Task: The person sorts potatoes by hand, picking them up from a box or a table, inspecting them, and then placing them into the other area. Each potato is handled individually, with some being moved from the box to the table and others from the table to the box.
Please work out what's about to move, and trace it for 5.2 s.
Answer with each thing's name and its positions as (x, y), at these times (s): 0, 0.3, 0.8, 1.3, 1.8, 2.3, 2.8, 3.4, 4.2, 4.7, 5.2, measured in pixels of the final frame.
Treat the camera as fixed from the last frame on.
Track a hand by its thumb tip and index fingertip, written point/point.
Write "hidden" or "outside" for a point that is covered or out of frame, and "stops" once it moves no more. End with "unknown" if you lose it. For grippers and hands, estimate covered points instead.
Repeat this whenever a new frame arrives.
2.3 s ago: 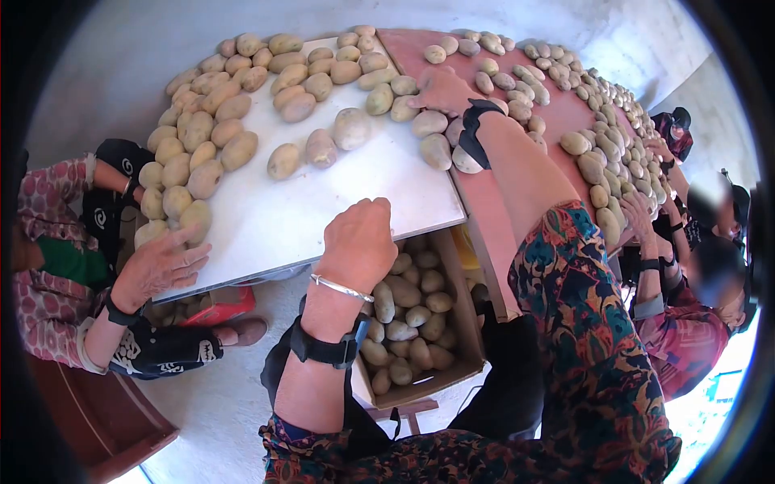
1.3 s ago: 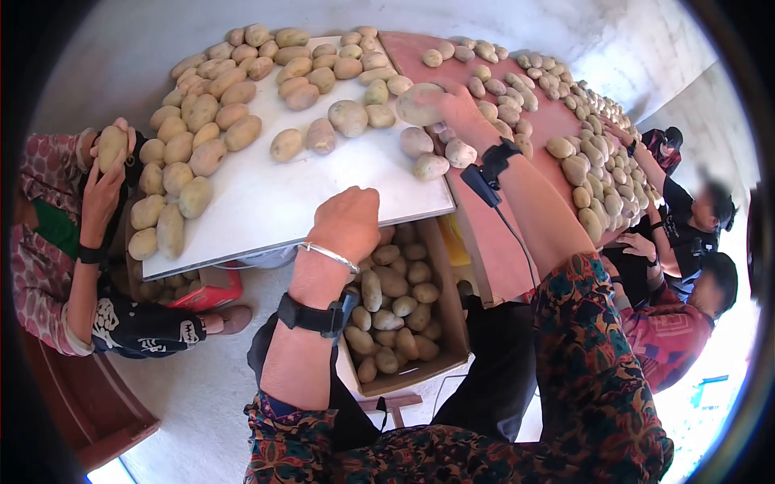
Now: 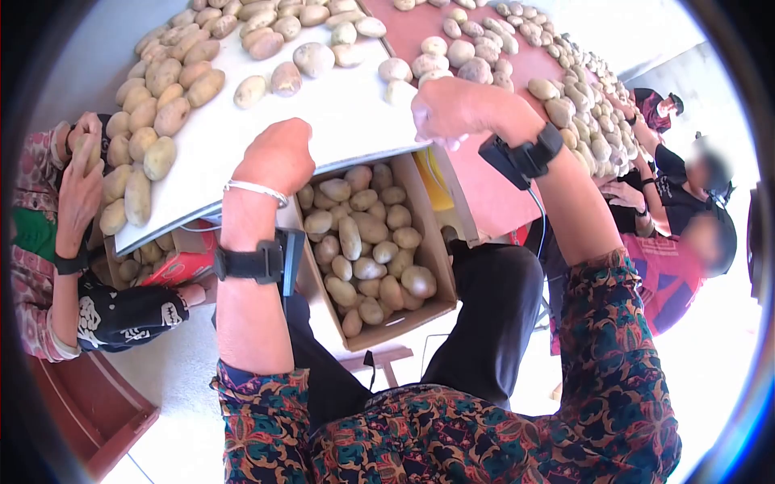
round tan potato: (314, 59) (314, 59) (303, 51) (354, 129) (356, 160) (357, 143) (360, 148) (376, 268) hidden hidden hidden
pale greenish potato: hidden hidden (436, 82) (436, 82) (436, 83) (450, 86) (423, 153) (413, 153) (361, 226) (371, 286) (371, 286)
left hand: (299, 153)/(301, 141) (305, 157)/(305, 144) (299, 160)/(301, 148) (355, 151)/(332, 114) (362, 190)/(331, 160) (364, 170)/(336, 143) (373, 163)/(340, 164) (364, 273)/(379, 249) (325, 143)/(320, 159) (327, 139)/(318, 143) (331, 137)/(323, 140)
right hand: (426, 132)/(431, 134) (331, 59)/(337, 57) (313, 59)/(300, 44) (349, 93)/(349, 124) (428, 84)/(452, 78) (466, 68)/(441, 67) (424, 140)/(412, 142) (418, 121)/(403, 146) (355, 206)/(359, 223) (427, 104)/(425, 109) (481, 65)/(503, 62)

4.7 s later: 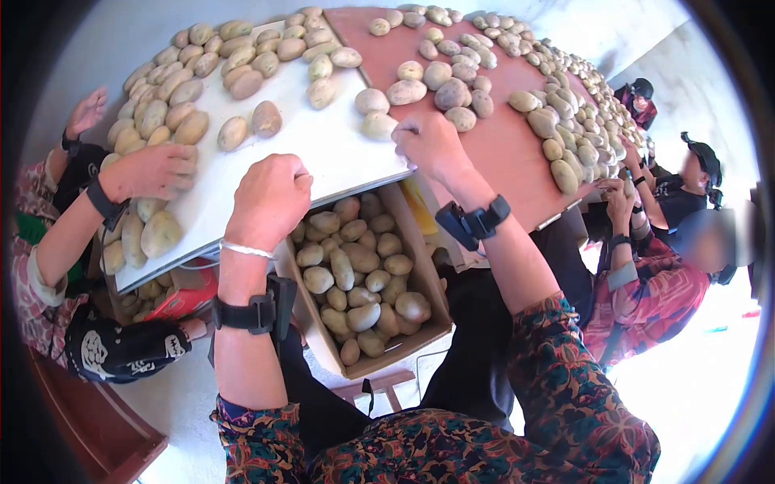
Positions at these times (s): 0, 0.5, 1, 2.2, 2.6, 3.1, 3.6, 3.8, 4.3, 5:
round purplish potato: (453, 96) (453, 96) (425, 113) (433, 121) (420, 118) (419, 164) hidden hidden hidden hidden
small round brown potato: (460, 119) (460, 119) hidden hidden (446, 143) hidden hidden hidden hidden hidden
left hand: (303, 179)/(296, 183) (307, 177)/(300, 180) (318, 175)/(311, 177) (317, 171)/(310, 174) (305, 162)/(295, 172) (290, 163)/(293, 170) (296, 160)/(291, 171) (294, 161)/(288, 172) (290, 159)/(284, 168) (297, 155)/(291, 165)
right hand: (400, 135)/(399, 139) (457, 86)/(480, 79) (422, 130)/(425, 101) (439, 129)/(445, 111) (424, 135)/(429, 111) (400, 186)/(414, 160) (403, 235)/(419, 230) (415, 176)/(427, 180) (443, 86)/(448, 81) (415, 97)/(428, 94)

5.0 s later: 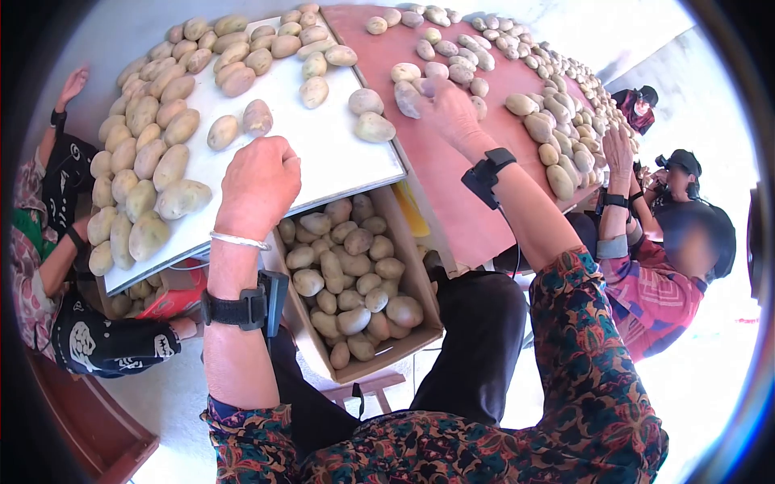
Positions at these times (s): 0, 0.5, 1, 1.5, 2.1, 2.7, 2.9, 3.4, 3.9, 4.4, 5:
yellowish oval potato: (404, 73) (404, 73) (404, 73) (402, 73) (421, 79) (355, 137) (343, 137) (320, 208) (353, 289) stops
smooth beige potato: (425, 90) (425, 90) (425, 90) (425, 90) (429, 98) (436, 169) (439, 152) (446, 178) (424, 181) (353, 227) hidden
left hand: (289, 158)/(282, 168) (291, 162)/(289, 168) (293, 168)/(290, 175) (309, 175)/(300, 179) (318, 167)/(307, 175) (379, 166)/(352, 114) (365, 164)/(344, 115) (329, 233)/(327, 199) (283, 199)/(287, 199) (274, 182)/(281, 185) (271, 172)/(272, 173)
right hand: (413, 98)/(426, 96) (420, 94)/(429, 98) (421, 143)/(432, 162) (398, 64)/(409, 45) (421, 69)/(419, 72) (431, 108)/(392, 111) (451, 117)/(412, 124) (433, 133)/(416, 141) (418, 150)/(402, 147) (358, 192)/(349, 205) (423, 127)/(425, 121)

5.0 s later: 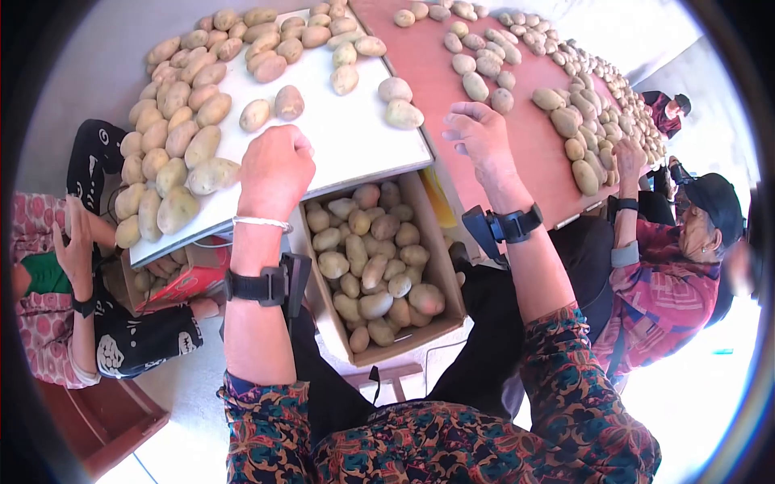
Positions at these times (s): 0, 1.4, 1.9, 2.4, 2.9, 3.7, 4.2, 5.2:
round scuffed potato: hidden (340, 37) (340, 37) (340, 37) (333, 45) (404, 121) (383, 128) hidden
oblong blemished potato: hidden (342, 20) (342, 20) (342, 20) (349, 45) (461, 117) (504, 142) (411, 246)
tan oval potato: (369, 46) hidden (386, 66) (373, 64) stops
left hand: (302, 151)/(302, 153) (342, 161)/(340, 165) (351, 151)/(350, 154) (355, 138)/(354, 141) (355, 132)/(355, 133) (419, 162)/(399, 90) (349, 100)/(392, 110) (330, 181)/(325, 183)
right hand: (449, 114)/(451, 109) (345, 39)/(356, 34) (353, 56)/(363, 54) (339, 42)/(343, 32) (346, 56)/(341, 47) (500, 124)/(425, 107) (520, 121)/(477, 118) (392, 244)/(388, 234)

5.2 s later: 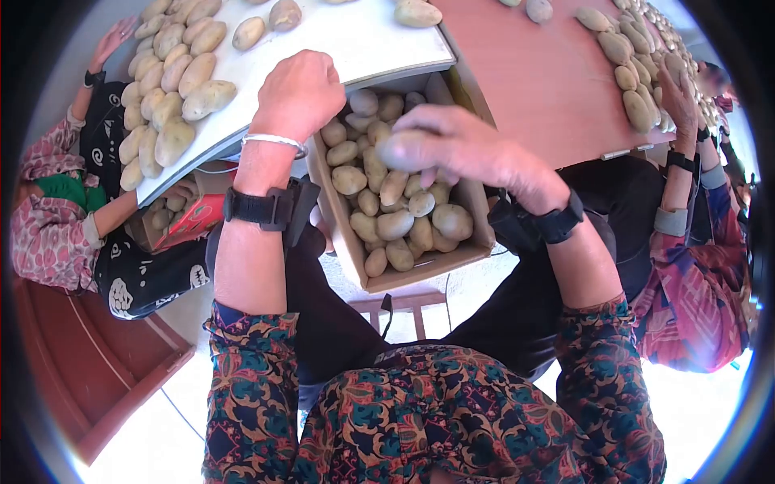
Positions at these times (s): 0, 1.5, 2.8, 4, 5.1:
greenish oblong potato: hidden outside (512, 25) (488, 54) (389, 55)
purplish oval potato: (539, 10) (539, 10) hidden (518, 33) (511, 35)
left hand: (326, 85)/(323, 87) (344, 68)/(343, 74) (358, 65)/(354, 69) (387, 66)/(383, 71) (389, 11)/(392, 32)
right hand: (391, 149)/(393, 140) outside (504, 7)/(525, 14) (488, 74)/(497, 40) (506, 37)/(499, 45)

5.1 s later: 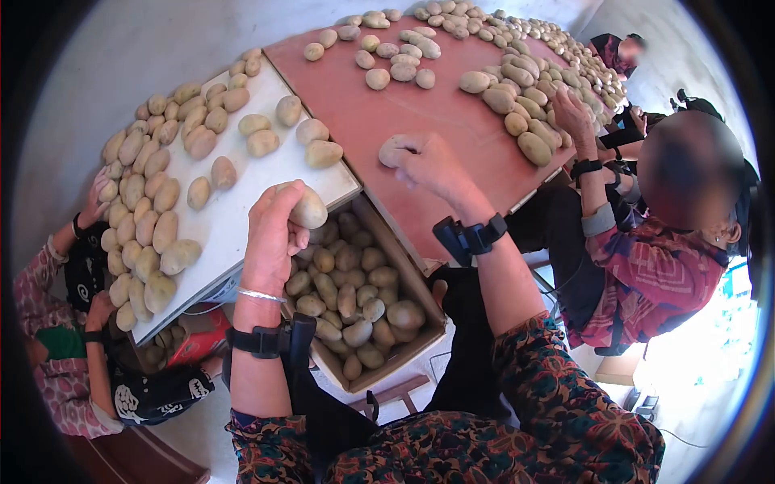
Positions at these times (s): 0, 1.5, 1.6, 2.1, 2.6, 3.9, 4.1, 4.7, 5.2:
greenish oblong potato: (308, 207) (334, 305) (346, 317) hidden hidden hidden hidden hidden hidden
purplish oval potato: (395, 151) (363, 249) (364, 251) (369, 257) hidden hidden hidden hidden hidden
round pinkish potato: (311, 133) hidden hidden hidden hidden (296, 125) (291, 119) hidden hidden
left hand: (295, 180)/(303, 191) (342, 290)/(325, 283) (352, 306)/(335, 297) (317, 277)/(311, 277) (304, 269)/(302, 274) (300, 265)/(296, 262) (297, 264)/(297, 261) (301, 262)/(301, 257) (287, 264)/(290, 262)
right hand: (390, 157)/(388, 164) (356, 239)/(351, 230) (358, 242)/(355, 236) (358, 254)/(359, 246) (376, 218)/(379, 222) (294, 128)/(296, 112) (285, 109)/(288, 107) (280, 181)/(310, 186) (302, 111)/(308, 112)

